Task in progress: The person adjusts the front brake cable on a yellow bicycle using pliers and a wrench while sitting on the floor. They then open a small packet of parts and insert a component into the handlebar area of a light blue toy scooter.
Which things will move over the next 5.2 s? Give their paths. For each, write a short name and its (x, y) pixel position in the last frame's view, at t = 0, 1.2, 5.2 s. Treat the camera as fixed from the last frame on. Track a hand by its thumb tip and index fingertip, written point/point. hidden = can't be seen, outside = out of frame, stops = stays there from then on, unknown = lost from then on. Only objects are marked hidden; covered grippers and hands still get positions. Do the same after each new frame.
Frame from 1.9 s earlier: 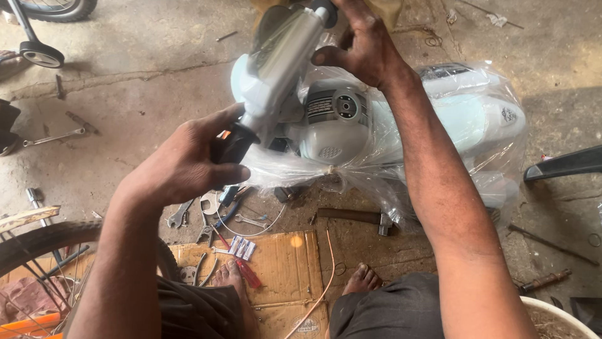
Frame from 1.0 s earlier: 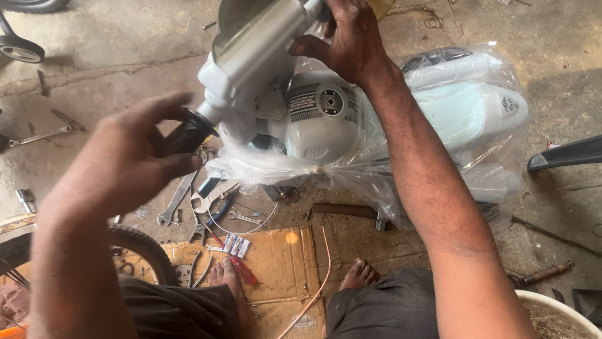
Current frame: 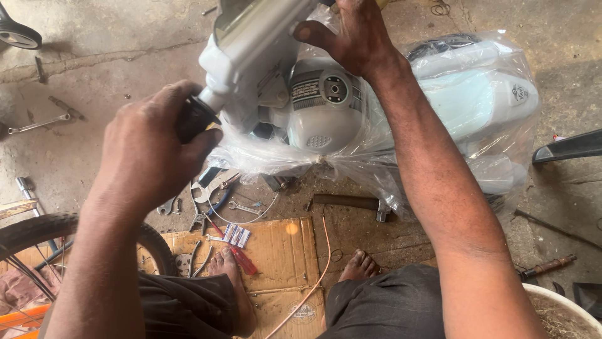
left hand: (215, 136)/(197, 91) (234, 147)/(213, 98) (222, 144)/(202, 89)
right hand: (304, 45)/outside (293, 47)/outside (267, 79)/(303, 10)

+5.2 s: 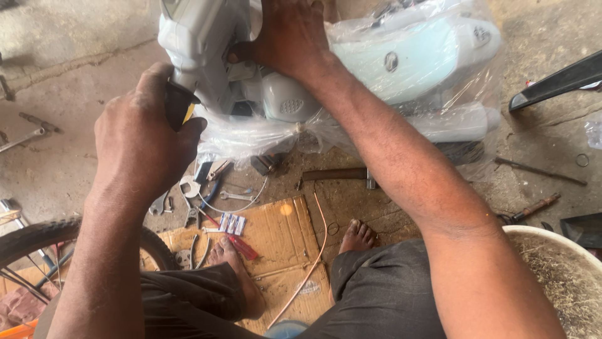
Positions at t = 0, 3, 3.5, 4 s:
light blue toy scooter in plastic wrap: (325, 80) (291, 83) (298, 82) (286, 84)
left hand: (197, 123)/(166, 68) (224, 129)/(221, 102) unknown
right hand: (236, 59)/outside (282, 101)/(281, 73) (258, 51)/(265, 31) (254, 47)/(255, 33)

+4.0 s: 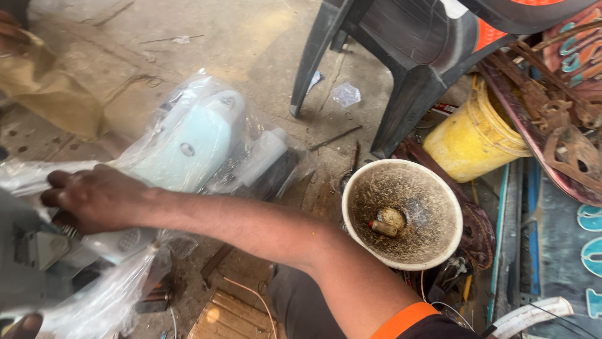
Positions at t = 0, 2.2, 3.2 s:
light blue toy scooter in plastic wrap: (118, 221) (137, 200) (141, 204)
left hand: (68, 319)/(55, 295) (16, 332)/outside (23, 323)/outside
right hand: (56, 219)/(48, 207) (50, 217)/(49, 214) (41, 233)/(31, 249)

